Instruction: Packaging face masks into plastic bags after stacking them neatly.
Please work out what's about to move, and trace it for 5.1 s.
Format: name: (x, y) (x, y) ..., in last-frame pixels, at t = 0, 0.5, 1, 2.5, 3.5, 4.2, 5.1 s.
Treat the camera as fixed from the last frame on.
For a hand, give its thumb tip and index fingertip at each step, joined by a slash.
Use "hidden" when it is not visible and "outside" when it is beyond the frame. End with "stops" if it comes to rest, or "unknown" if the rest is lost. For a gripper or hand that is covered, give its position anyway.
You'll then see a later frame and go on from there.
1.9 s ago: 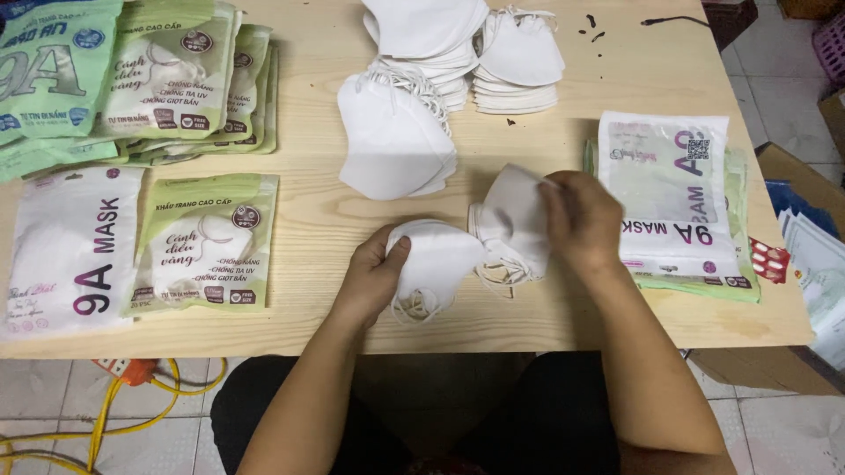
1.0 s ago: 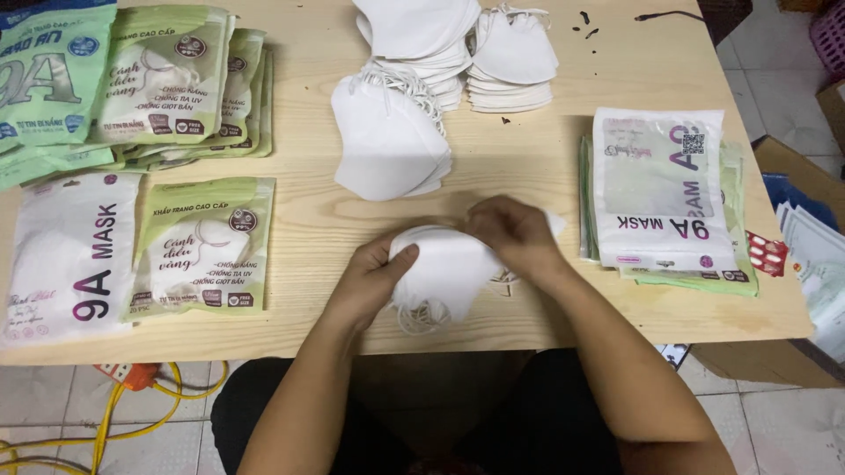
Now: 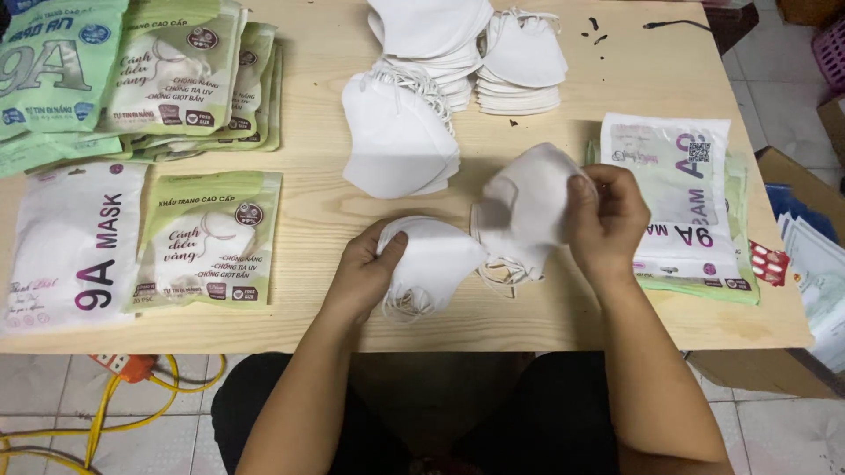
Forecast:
stack of white face masks: (428, 261) (436, 274) (438, 267) (442, 277) stops
white face mask: (533, 198) (460, 274) (443, 264) hidden hidden hidden hidden
white face mask: hidden (516, 228) (516, 228) (452, 278) hidden hidden hidden
white face mask: hidden hidden hidden (498, 203) (497, 210) (491, 203) (448, 275)
left hand: (402, 231)/(411, 216) (418, 237)/(430, 228) (410, 237)/(418, 224) (429, 243)/(435, 228) (416, 271)/(440, 259) (420, 273)/(437, 257) (423, 251)/(428, 247)
right hand: (583, 178)/(585, 172) (469, 240)/(469, 232) (495, 215)/(492, 203) (453, 245)/(454, 239) (500, 237)/(521, 191) (512, 198)/(514, 185) (496, 222)/(491, 208)

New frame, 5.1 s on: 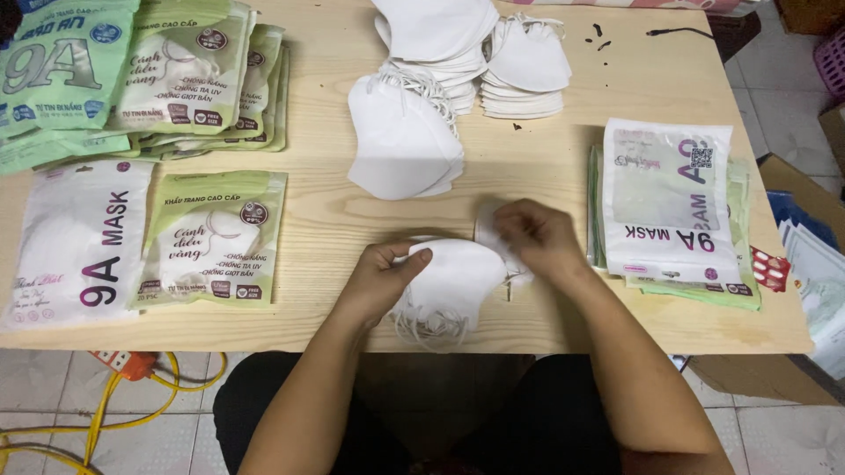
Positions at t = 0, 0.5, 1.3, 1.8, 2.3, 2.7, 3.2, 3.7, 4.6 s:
stack of white face masks: (446, 285) (436, 280) (438, 280) (445, 278) (437, 276) (434, 276) (433, 274) (436, 279) (394, 236)
white face mask: (499, 235) (499, 235) (470, 272) (455, 273) hidden hidden hidden hidden hidden
white face mask: hidden hidden hidden hidden (507, 239) (508, 239) (517, 220) (444, 275) hidden
left hand: (427, 253)/(432, 249) (425, 244)/(431, 242) (424, 235)/(440, 242) (425, 243)/(438, 249) (417, 234)/(429, 235) (412, 234)/(425, 231) (412, 239)/(417, 225) (424, 241)/(427, 232) (347, 222)/(354, 201)
right hand: (500, 225)/(495, 212) (512, 240)/(519, 200) (481, 243)/(480, 235) (476, 234)/(477, 227) (511, 244)/(525, 210) (510, 245)/(523, 212) (522, 221)/(531, 209) (435, 246)/(434, 236) (450, 293)/(451, 281)

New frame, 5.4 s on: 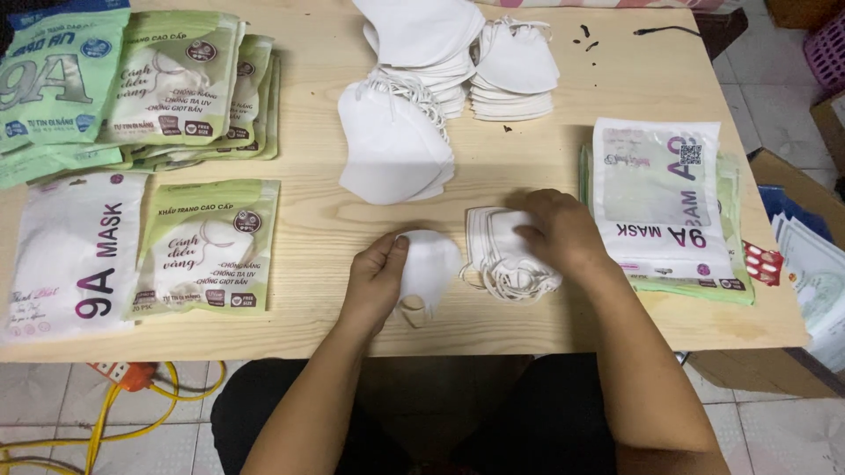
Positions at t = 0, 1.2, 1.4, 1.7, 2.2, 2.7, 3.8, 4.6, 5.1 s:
stack of white face masks: (425, 268) (445, 278) (444, 277) (428, 268) (419, 263) (432, 274) (444, 281) (429, 268) (427, 267)
white face mask: (520, 243) (450, 275) (448, 274) hidden hidden hidden hidden hidden hidden
white face mask: hidden (517, 241) (517, 241) (518, 241) (480, 275) (452, 274) hidden hidden hidden
white face mask: hidden hidden hidden hidden hidden (536, 234) (453, 279) hidden hidden
left hand: (401, 237)/(416, 231) (424, 255)/(440, 252) (422, 251)/(435, 246) (412, 240)/(423, 232) (410, 238)/(424, 226) (411, 241)/(429, 236) (410, 244)/(429, 240) (404, 239)/(413, 225) (402, 237)/(412, 224)
right hand: (512, 226)/(510, 203) (506, 222)/(508, 198) (518, 238)/(523, 201) (533, 225)/(531, 204) (493, 250)/(487, 229) (466, 248)/(467, 231) (460, 251)/(459, 238) (513, 244)/(519, 203) (515, 243)/(524, 205)

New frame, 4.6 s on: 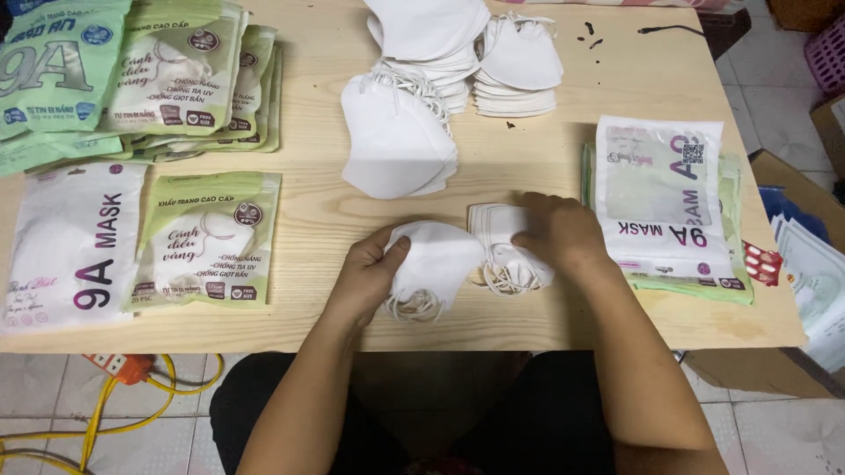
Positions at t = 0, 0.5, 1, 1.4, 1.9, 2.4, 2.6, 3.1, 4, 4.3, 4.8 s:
stack of white face masks: (430, 265) (429, 264) (420, 263) (439, 276) (431, 265) (426, 260) (420, 257) (445, 277) (432, 264) (427, 264) (431, 274)
white face mask: (515, 237) (513, 236) (509, 254) (451, 276) hidden hidden hidden hidden hidden hidden hidden
white face mask: hidden hidden hidden (514, 234) (514, 234) (508, 236) (504, 253) (452, 277) hidden hidden hidden
white face mask: hidden hidden hidden hidden hidden hidden hidden (514, 232) (514, 232) (509, 239) (470, 282)
left hand: (405, 236)/(415, 222) (404, 234)/(414, 220) (403, 235)/(415, 219) (419, 244)/(435, 235) (403, 235)/(416, 223) (399, 230)/(410, 215) (397, 228)/(408, 213) (422, 251)/(437, 241) (403, 232)/(413, 221) (402, 230)/(411, 220) (417, 240)/(432, 234)
right hand: (514, 242)/(521, 201) (516, 241)/(525, 204) (522, 229)/(521, 218) (462, 251)/(465, 241) (495, 225)/(496, 199) (522, 224)/(522, 204) (521, 226)/(519, 217) (463, 250)/(464, 240) (513, 240)/(513, 202) (523, 219)/(525, 204) (474, 250)/(474, 234)

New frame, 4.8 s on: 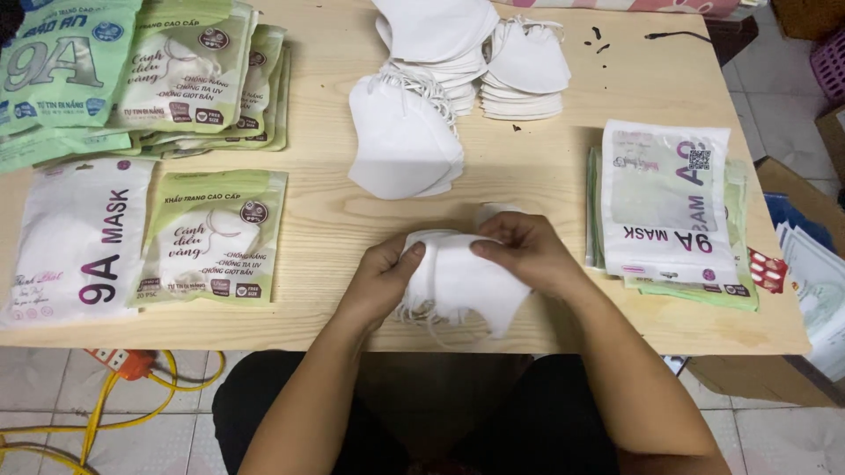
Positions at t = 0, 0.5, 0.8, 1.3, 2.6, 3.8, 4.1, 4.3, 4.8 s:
white face mask: hidden (523, 234) (523, 234) (514, 238) (450, 267) hidden hidden hidden hidden
white face mask: hidden hidden hidden hidden (503, 239) (527, 210) (465, 271) (455, 274) hidden
left hand: (422, 240)/(438, 235) (423, 241)/(442, 241) (426, 242)/(436, 234) (411, 238)/(419, 222) (419, 240)/(426, 226) (411, 235)/(415, 218) (422, 239)/(426, 226) stops
right hand: (479, 251)/(479, 236) (458, 251)/(462, 239) (487, 223)/(489, 214) (518, 235)/(517, 206) (501, 220)/(503, 208) (563, 187)/(568, 182) (473, 240)/(477, 230) (465, 244)/(469, 236) (507, 224)/(506, 200)

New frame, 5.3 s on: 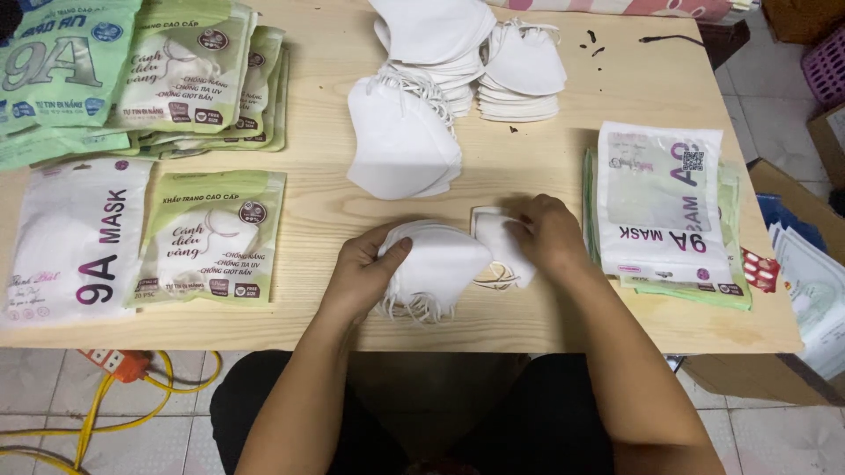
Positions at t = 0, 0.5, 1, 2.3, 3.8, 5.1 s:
stack of white face masks: (430, 268) (424, 267) (447, 280) (444, 274) (429, 260) (431, 293)
white face mask: (504, 239) (506, 256) (464, 280) hidden hidden hidden
left hand: (412, 240)/(415, 221) (414, 240)/(416, 222) (434, 254)/(434, 227) (388, 233)/(423, 221) (389, 206)/(402, 205) (392, 215)/(413, 241)
right hand: (506, 226)/(509, 213) (515, 225)/(518, 212) (457, 253)/(459, 242) (454, 284)/(452, 257) (439, 273)/(442, 247) (446, 320)/(442, 279)

